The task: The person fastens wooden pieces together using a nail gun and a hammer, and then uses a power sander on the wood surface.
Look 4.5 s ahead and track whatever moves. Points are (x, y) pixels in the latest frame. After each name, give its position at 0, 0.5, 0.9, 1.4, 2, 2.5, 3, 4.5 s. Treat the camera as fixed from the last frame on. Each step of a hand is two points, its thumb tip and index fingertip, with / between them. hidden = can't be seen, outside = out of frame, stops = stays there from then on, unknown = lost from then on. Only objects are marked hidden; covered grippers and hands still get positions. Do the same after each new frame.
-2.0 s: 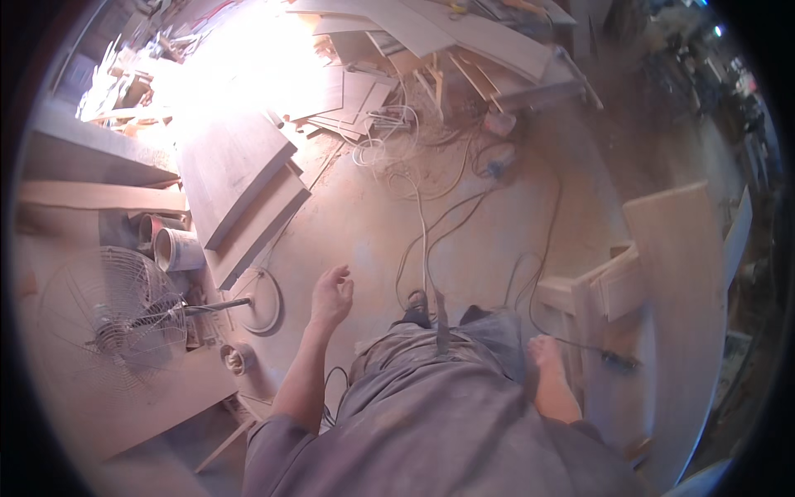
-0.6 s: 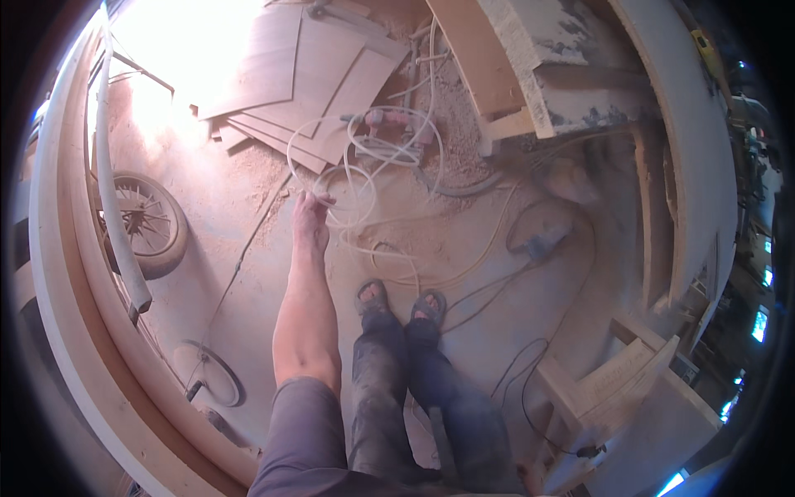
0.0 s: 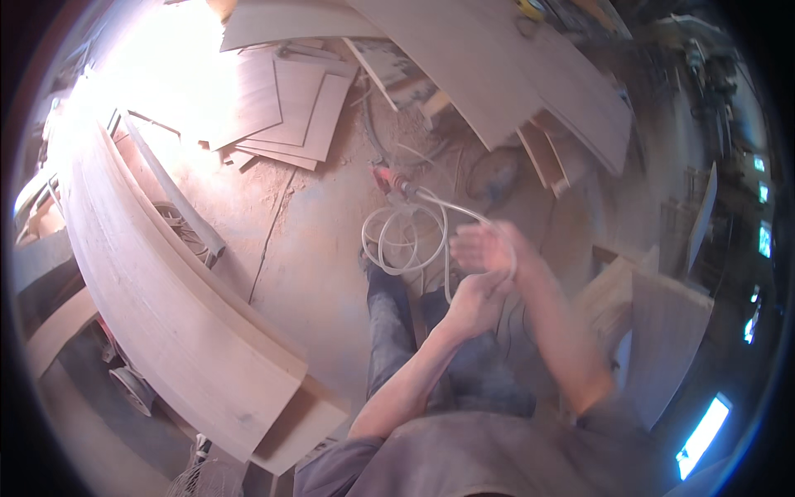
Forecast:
red pneumatic nail gun: (390, 181) (500, 301) (554, 323) (545, 442) (614, 446) (629, 419) (596, 401) (618, 400)
white air hose: (407, 236) (602, 420) (593, 451) (655, 362) (675, 369) (711, 366) (695, 387) (706, 374)
left hand: (503, 282)/(508, 270) (530, 348)/(540, 351) (575, 387)/(574, 388) (593, 438)/(587, 434) (704, 311)/(702, 296) (691, 326)/(685, 321) stops
right hand: (482, 220)/(461, 231) (570, 393)/(566, 397) (559, 435)/(550, 430) (577, 448)/(576, 443) (634, 438)/(632, 439) (662, 408)/(660, 413) (645, 402)/(642, 404) (654, 401)/(653, 405)

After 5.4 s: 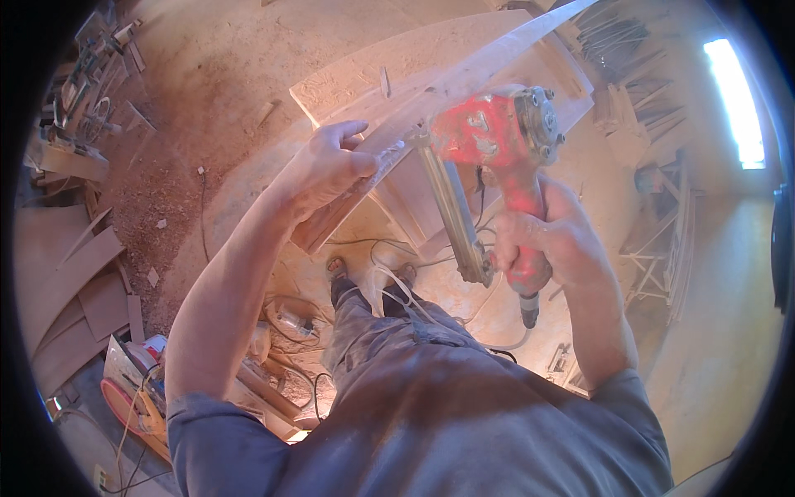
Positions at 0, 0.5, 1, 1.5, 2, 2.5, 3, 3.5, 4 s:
red pneumatic nail gun: (497, 155) (492, 142) (469, 135) (482, 124) (464, 154) (443, 153) (464, 158) (405, 196) (409, 199)
white air hose: (400, 286) (400, 279) (400, 281) (394, 284) (396, 288) (390, 290) (389, 286) (388, 291) (383, 294)
left hand: (378, 164)/(362, 131) (385, 168)/(366, 132) (380, 164)/(359, 120) (373, 164)/(350, 121) (378, 165)/(354, 121) (387, 160)/(358, 126) (368, 169)/(356, 134) (353, 189)/(357, 172) (356, 179)/(353, 172)
right hand: (499, 218)/(497, 203) (495, 216)/(490, 196) (486, 213)/(487, 199) (518, 219)/(516, 193) (501, 230)/(495, 197) (493, 226)/(491, 198) (520, 231)/(517, 202) (493, 259)/(489, 226) (472, 257)/(469, 224)

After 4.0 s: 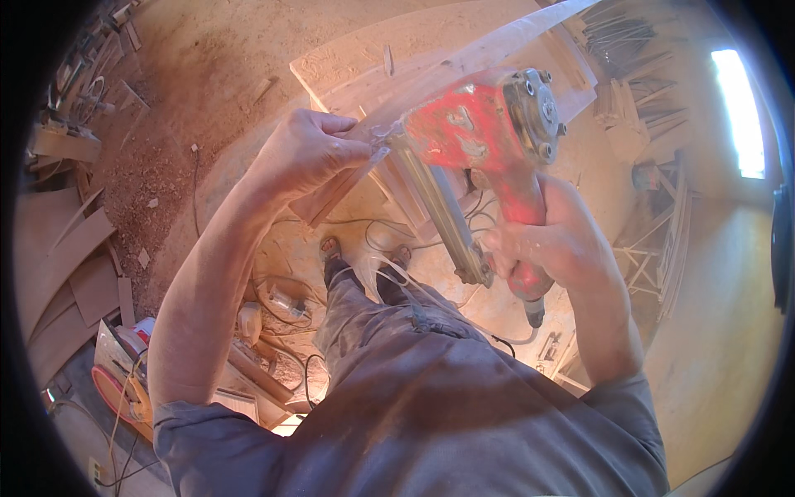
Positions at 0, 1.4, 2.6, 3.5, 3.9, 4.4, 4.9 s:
red pneumatic nail gun: (491, 147) (475, 235) hidden (270, 255) (270, 255) hidden hidden
white air hose: (393, 273) (364, 268) (290, 318) (315, 264) stops
wooden-handled hatchet hammer: hidden (182, 325) (182, 325) (172, 302) (528, 123) (460, 116) (438, 118)
small flat brown block: hidden hidden hidden (249, 318) (433, 296) (362, 120) (376, 120)
left hand: (366, 151)/(361, 144) (423, 278)/(425, 297) (255, 283)/(260, 283) (249, 325)/(246, 327) (458, 279)/(449, 279) (368, 139)/(345, 121) (371, 139)/(350, 117)
right hand: (492, 236)/(487, 202) (473, 212)/(467, 212) (475, 249)/(469, 250) (401, 281)/(391, 258) (483, 180)/(484, 169) (470, 175)/(480, 157) (454, 185)/(465, 165)

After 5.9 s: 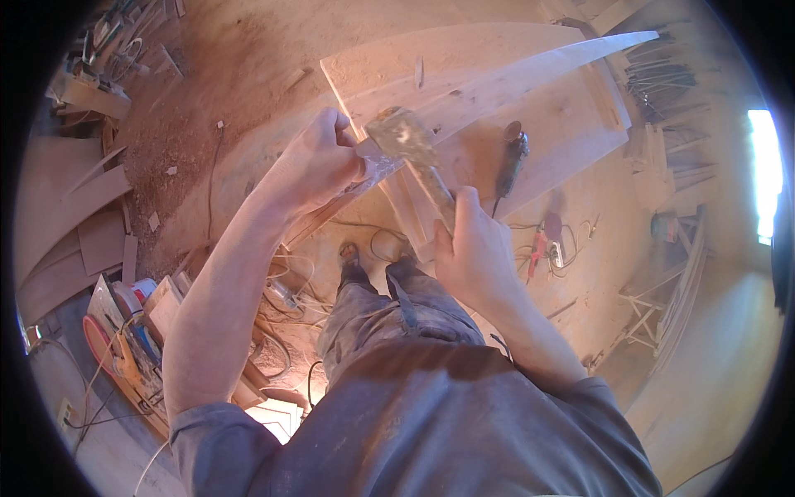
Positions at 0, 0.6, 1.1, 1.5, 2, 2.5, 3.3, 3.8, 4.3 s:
wooden-handled hatchet hammer: (416, 159) (413, 169) (467, 153) (462, 171) (490, 169) (453, 179) (497, 210) (510, 160) (403, 201)
small flat brown block: (364, 148) (361, 150) (365, 147) (363, 148) (362, 146) (364, 150) (368, 136) (307, 177) (275, 189)
left hand: (360, 168)/(350, 139) (369, 167)/(350, 135) (362, 165)/(342, 125) (365, 168)/(344, 122) (368, 166)/(344, 115) (369, 171)/(347, 114) (388, 149)/(395, 119) (327, 174)/(323, 146) (267, 189)/(261, 161)
right hand: (443, 227)/(452, 205) (444, 228)/(451, 209) (465, 229)/(480, 204) (482, 241)/(497, 217) (497, 252)/(513, 220) (482, 253)/(497, 217) (488, 264)/(494, 259) (485, 217)/(488, 213) (429, 279)/(434, 268)

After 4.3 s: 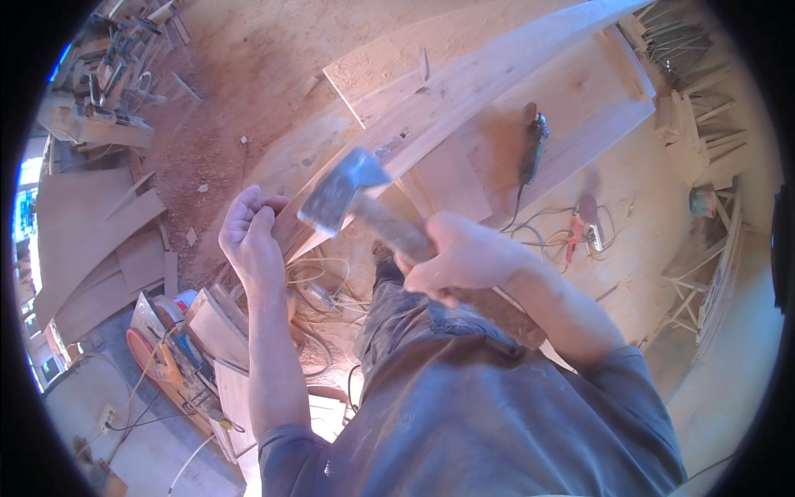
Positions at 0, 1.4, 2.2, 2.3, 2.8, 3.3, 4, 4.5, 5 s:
wooden-handled hatchet hammer: (373, 214) (339, 273) (469, 135) (476, 136) (487, 133) (483, 133) (487, 205) (492, 199) hidden
small flat brown block: (273, 209) (257, 237) (263, 232) (263, 233) (262, 233) (260, 234) (279, 306) hidden hidden
left hand: (265, 210)/(258, 185) (248, 234)/(234, 203) (251, 231)/(239, 201) (252, 231)/(237, 200) (251, 231)/(239, 201) (250, 229)/(240, 200) (296, 329)/(290, 319) (334, 319)/(332, 314) (336, 295)/(335, 295)
right hand: (411, 287)/(418, 275) (388, 323)/(395, 309) (460, 193)/(469, 193) (468, 190)/(477, 195) (468, 196)/(477, 199) (471, 185)/(478, 184) (477, 197)/(480, 205) (502, 199)/(500, 204) (533, 324)/(539, 325)

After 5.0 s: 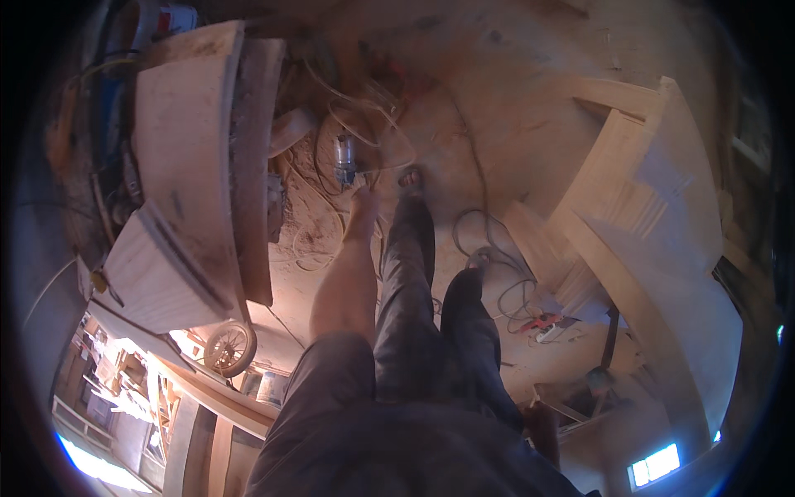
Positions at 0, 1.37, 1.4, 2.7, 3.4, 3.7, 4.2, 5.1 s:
red pneumatic nail gun: (383, 72) (519, 239) (525, 246) (613, 440) (681, 440) (685, 437) (687, 456) (690, 448)
white air hose: (370, 130) (466, 240) (465, 246) (506, 347) (554, 393) (561, 395) (572, 408) (572, 409)
left hand: (371, 191)/(370, 190) (542, 452)/(542, 433) (539, 460)/(540, 442) (560, 464)/(555, 451) (680, 432)/(690, 430) (679, 427)/(696, 427) (678, 431)/(695, 431) (662, 464)/(662, 448)
right hand: (527, 408)/(528, 411) (527, 258)/(498, 255) (532, 265)/(510, 263) (615, 416)/(613, 411) (659, 475)/(670, 459) (666, 479)/(679, 456) (665, 485)/(677, 467) (674, 492)/(671, 487)

